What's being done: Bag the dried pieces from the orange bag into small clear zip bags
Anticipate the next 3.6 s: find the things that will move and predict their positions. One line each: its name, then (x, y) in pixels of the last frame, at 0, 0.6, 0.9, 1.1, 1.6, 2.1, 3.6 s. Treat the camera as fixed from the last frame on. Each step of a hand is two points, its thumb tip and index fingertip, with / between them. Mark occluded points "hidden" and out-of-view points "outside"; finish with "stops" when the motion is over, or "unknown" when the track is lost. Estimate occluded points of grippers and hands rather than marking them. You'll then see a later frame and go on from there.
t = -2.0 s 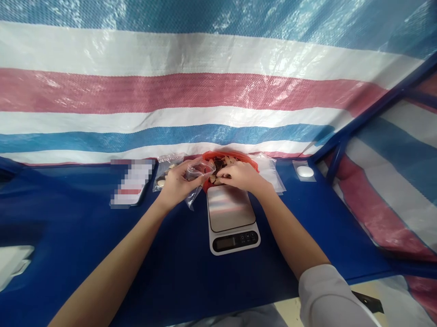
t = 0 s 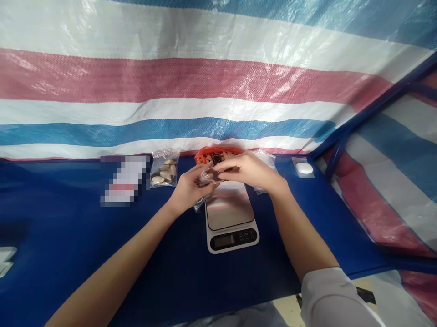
small clear zip bag: (204, 185) (202, 178) (202, 180) (202, 180) (203, 181) (206, 186) (209, 193)
pinch of dried pieces: hidden hidden hidden (229, 169) (229, 165) (214, 176) hidden
left hand: (219, 184)/(215, 163) (214, 177)/(210, 159) (215, 177)/(211, 159) (215, 178)/(211, 160) (216, 180)/(212, 159) (221, 186)/(219, 166) (205, 176)/(214, 173)
right hand: (222, 175)/(214, 174) (235, 170)/(234, 176) (233, 170)/(232, 174) (233, 168)/(231, 171) (232, 166)/(227, 167) (221, 174)/(219, 183) (222, 179)/(223, 185)

